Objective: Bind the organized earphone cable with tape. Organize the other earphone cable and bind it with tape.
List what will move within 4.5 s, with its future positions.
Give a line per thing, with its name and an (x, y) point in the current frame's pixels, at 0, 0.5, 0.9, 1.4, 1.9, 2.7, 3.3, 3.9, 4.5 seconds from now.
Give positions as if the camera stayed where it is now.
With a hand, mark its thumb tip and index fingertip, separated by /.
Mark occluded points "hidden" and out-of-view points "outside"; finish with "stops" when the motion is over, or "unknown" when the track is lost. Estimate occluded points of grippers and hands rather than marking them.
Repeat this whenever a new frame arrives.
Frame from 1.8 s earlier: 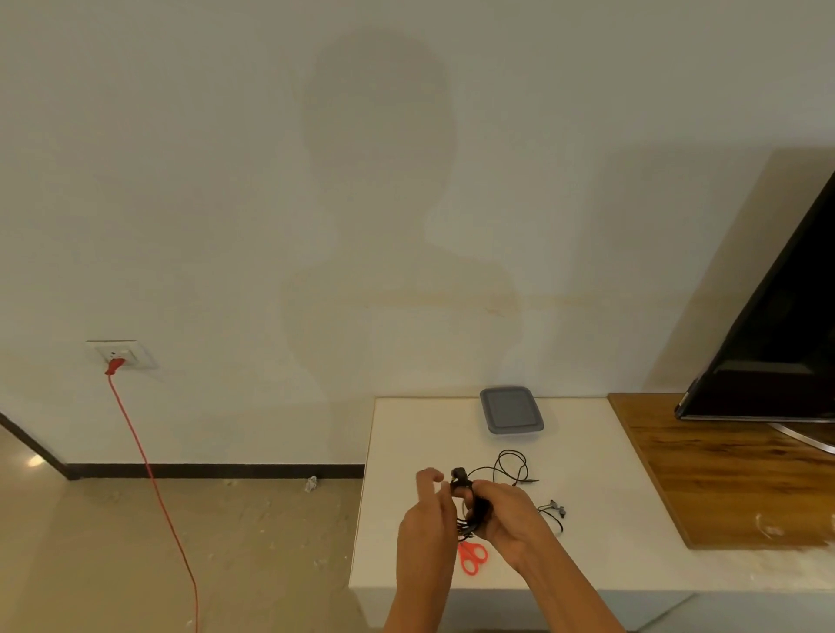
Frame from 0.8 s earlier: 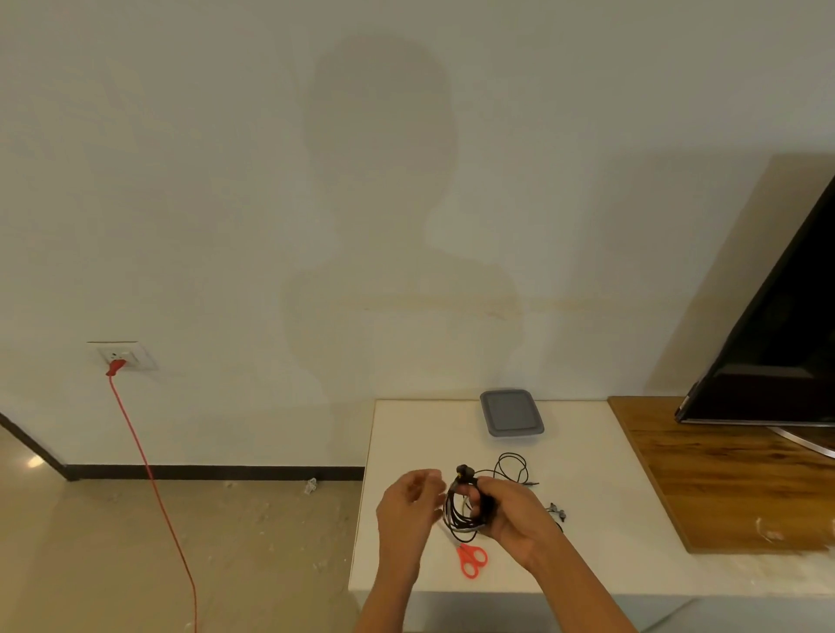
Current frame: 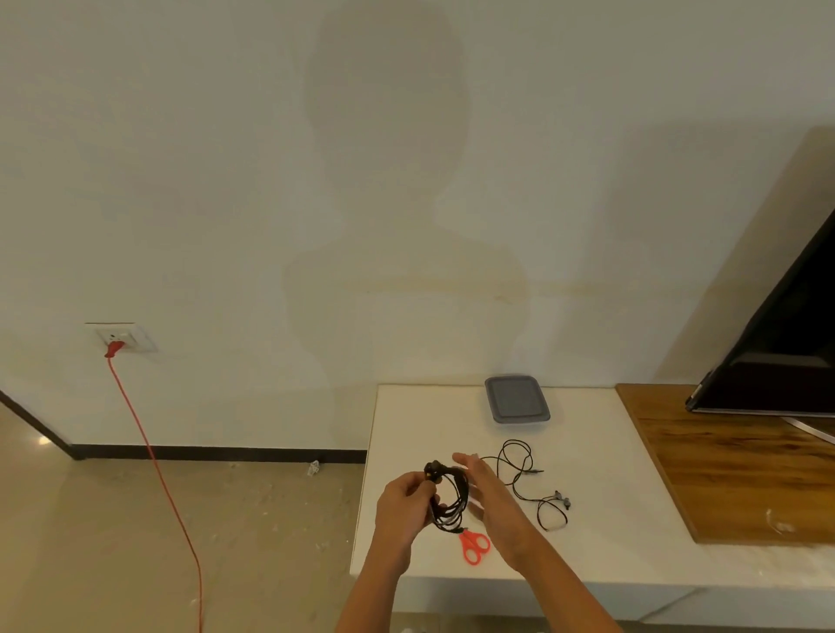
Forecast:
black earphones with black earbuds: (447, 497) (430, 507) (420, 502) (411, 498) stops
black earphones with gray earbuds: (524, 476) (524, 476) (524, 476) (524, 476) (524, 476) (541, 402) (519, 398) (455, 435) (558, 477)
left hand: (428, 488)/(442, 484) (419, 480)/(420, 485) (400, 487)/(412, 491) (384, 494)/(393, 495) (390, 511)/(378, 497) (515, 436)/(512, 400) (512, 367)/(523, 374) (408, 446)/(407, 452) (499, 405)/(513, 449)
right hand: (467, 460)/(448, 461) (438, 490)/(436, 484) (430, 508)/(431, 496) (424, 499)/(418, 486) (499, 479)/(497, 455) (538, 413)/(538, 402) (549, 372)/(538, 374) (596, 357)/(571, 343) (553, 370)/(534, 375)

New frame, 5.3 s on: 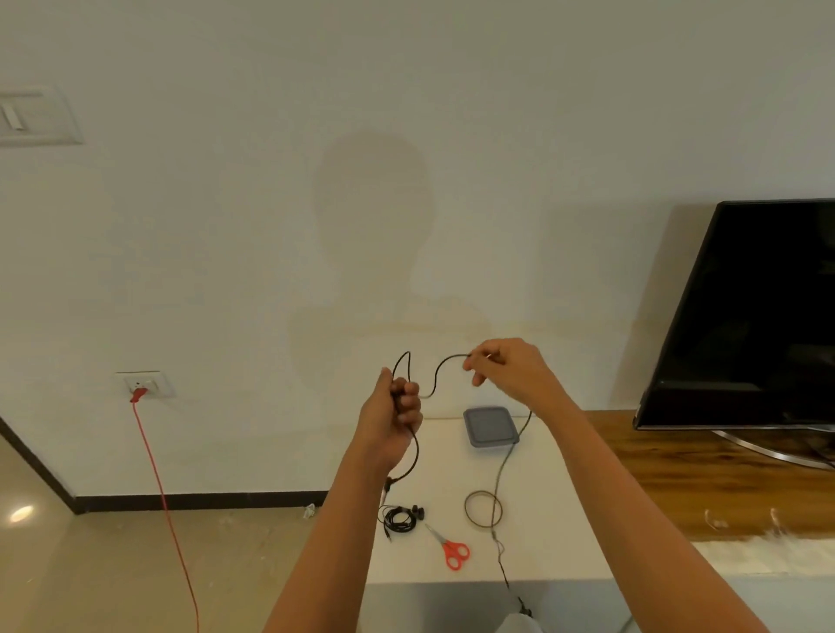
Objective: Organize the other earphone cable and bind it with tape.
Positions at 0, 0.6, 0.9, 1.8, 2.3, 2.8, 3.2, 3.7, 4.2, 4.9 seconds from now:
black earphones with gray earbuds: (450, 365) (451, 397) (436, 416) (428, 384) (386, 362) (371, 364) (365, 367) (376, 380) (387, 421) (420, 452)
left hand: (389, 364)/(402, 385) (406, 366)/(406, 382) (340, 380)/(352, 384) (409, 351)/(387, 374) (367, 323)/(349, 351) (347, 320)/(330, 347) (336, 320)/(322, 346) (352, 344)/(345, 363) (369, 399)/(364, 411) (420, 430)/(413, 441)
right hand: (471, 360)/(464, 371) (465, 411)/(466, 422) (512, 462)/(508, 483) (465, 426)/(458, 428) (475, 471)/(469, 472) (491, 497)/(483, 502) (491, 504)/(485, 509) (504, 521)/(494, 518) (523, 542)/(514, 539) (519, 533)/(510, 523)

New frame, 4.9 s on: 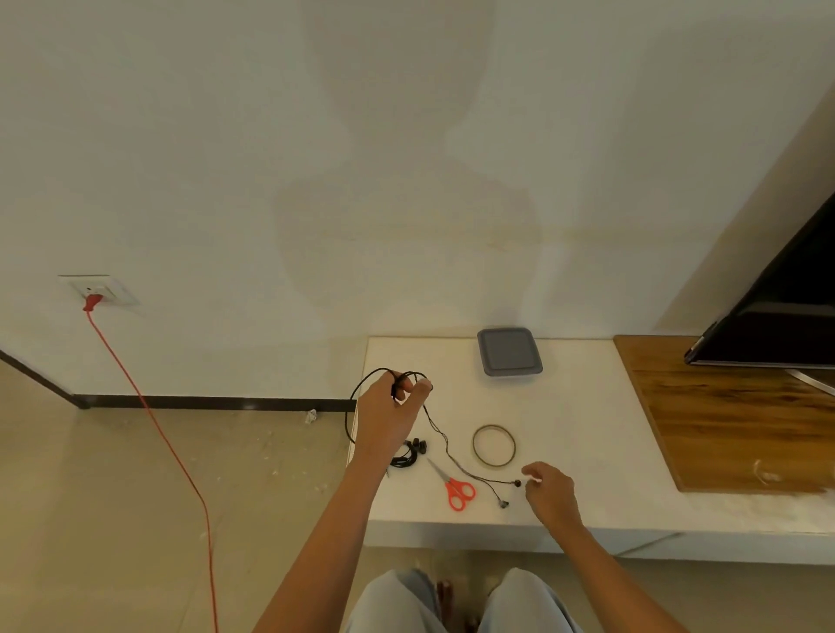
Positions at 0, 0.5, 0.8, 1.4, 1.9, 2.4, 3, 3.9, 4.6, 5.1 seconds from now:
black earphones with gray earbuds: (421, 405) (451, 394) (475, 369) (469, 412) (452, 388) (450, 418) (438, 446) (442, 435) (446, 451) (396, 437)
left hand: (422, 376)/(412, 392) (407, 358)/(430, 371) (347, 341)/(370, 367) (434, 359)/(443, 395) (394, 344)/(419, 366) (453, 408)/(486, 444) (448, 393)/(468, 431) (429, 383)/(452, 443) (441, 401)/(468, 453) (408, 386)/(429, 424)
right hand: (536, 484)/(525, 469) (480, 392)/(468, 374) (548, 387)/(540, 348) (469, 341)/(447, 350) (467, 404)/(455, 423) (466, 331)/(470, 341) (454, 410)/(467, 453) (455, 319)/(461, 333) (461, 340)/(477, 356) (421, 504)/(430, 506)

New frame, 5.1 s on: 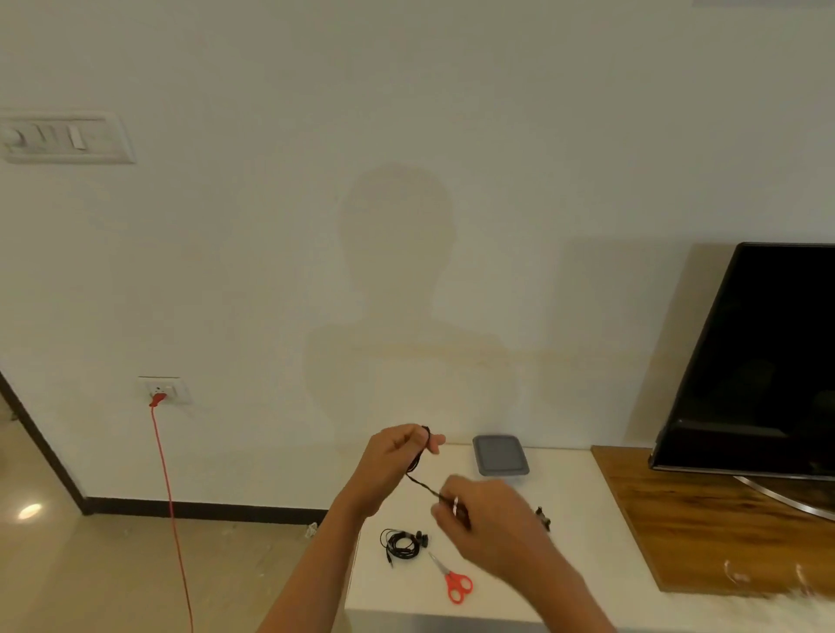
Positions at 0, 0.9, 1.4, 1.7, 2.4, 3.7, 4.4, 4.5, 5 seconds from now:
black earphones with gray earbuds: (417, 457) (441, 480) (449, 508) (446, 517) (429, 522) (443, 494) (438, 511) (439, 514) (441, 500)
roll of clear tape: (488, 541) (488, 541) (488, 541) (488, 541) (488, 541) (460, 500) (453, 502) (456, 504) (468, 501)
left hand: (424, 431)/(436, 456) (446, 448)/(458, 475) (444, 480)/(463, 491) (438, 488)/(450, 512) (419, 519)/(422, 523) (461, 478)/(461, 501) (440, 473)/(442, 505) (439, 473)/(443, 504) (457, 475)/(466, 499)
right hand: (433, 486)/(437, 494) (440, 462)/(444, 469) (451, 471)/(447, 472) (452, 484)/(445, 486) (488, 563)/(493, 553) (458, 490)/(453, 519) (461, 514)/(442, 532) (463, 516)/(441, 531) (467, 504)/(453, 520)

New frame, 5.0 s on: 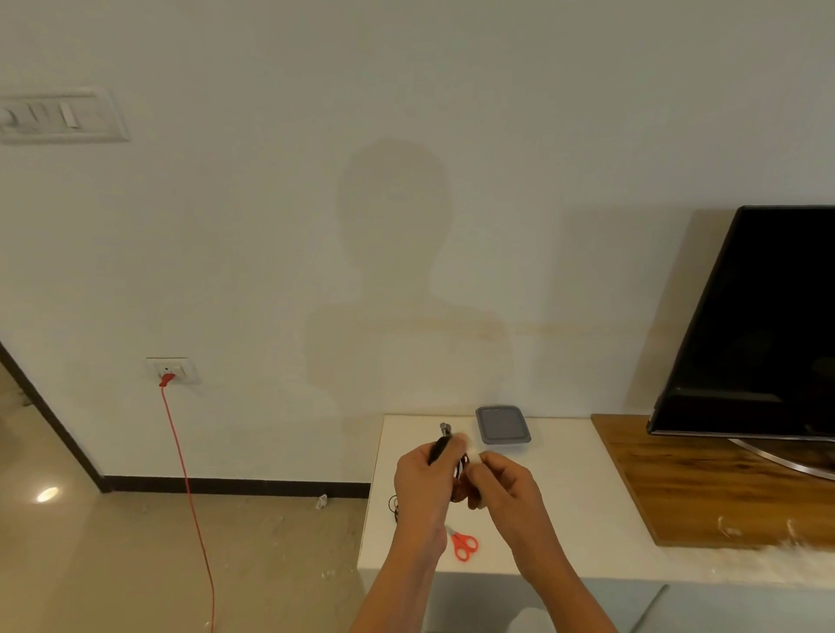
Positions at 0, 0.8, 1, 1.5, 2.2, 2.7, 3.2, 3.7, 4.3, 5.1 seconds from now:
black earphones with gray earbuds: (446, 457) (452, 480) (451, 478) (453, 467) (456, 470) (455, 468) (446, 464) (454, 471) (454, 477) (448, 502)
roll of clear tape: (472, 459) (468, 464) (472, 468) (480, 469) (485, 473) (486, 475) (484, 483) (495, 458) (487, 474) (500, 536)
left hand: (461, 434)/(471, 456) (467, 449)/(469, 475) (466, 445)/(470, 470) (475, 451)/(480, 475) (478, 452)/(484, 467) (479, 451)/(484, 465) (468, 446)/(474, 458) (474, 465)/(470, 459) (470, 464)/(475, 477) (446, 499)/(469, 509)
right hand: (471, 460)/(458, 475) (470, 458)/(463, 492) (473, 467)/(459, 490) (484, 470)/(475, 505) (488, 473)/(474, 504) (489, 475)/(468, 497) (491, 476)/(470, 468) (476, 479)/(466, 464) (481, 471)/(478, 460) (455, 500)/(457, 503)

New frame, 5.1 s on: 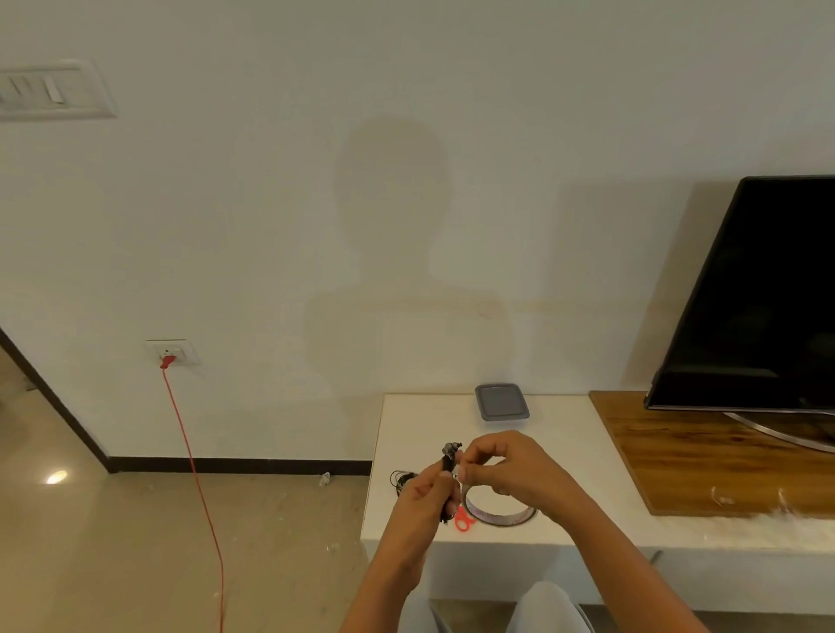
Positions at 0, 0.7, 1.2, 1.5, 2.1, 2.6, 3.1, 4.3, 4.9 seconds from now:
black earphones with gray earbuds: (449, 472) (445, 456) (448, 479) (450, 481) (439, 483) (447, 474) (452, 491) (448, 485) (465, 470)
roll of clear tape: (500, 504) (498, 482) (489, 474) (484, 470) (475, 463) (481, 465) (489, 469) (470, 472) (479, 469)
red-handled scissors: (463, 518) (463, 518) (463, 518) (463, 518) (463, 518) (463, 518) (463, 518) (473, 535) (476, 514)
left hand: (447, 469)/(469, 478) (453, 469)/(461, 468) (441, 464)/(460, 467) (447, 465)/(459, 460) (440, 470)/(450, 464) (448, 466)/(458, 462) (456, 488)/(460, 481) (451, 478)/(458, 473) (463, 463)/(472, 458)
right hand: (455, 469)/(457, 472) (455, 466)/(461, 470) (451, 462)/(459, 459) (459, 460)/(461, 459) (465, 455)/(460, 456) (471, 460)/(470, 462) (472, 489)/(483, 481) (475, 546)/(477, 542) (469, 511)/(461, 522)

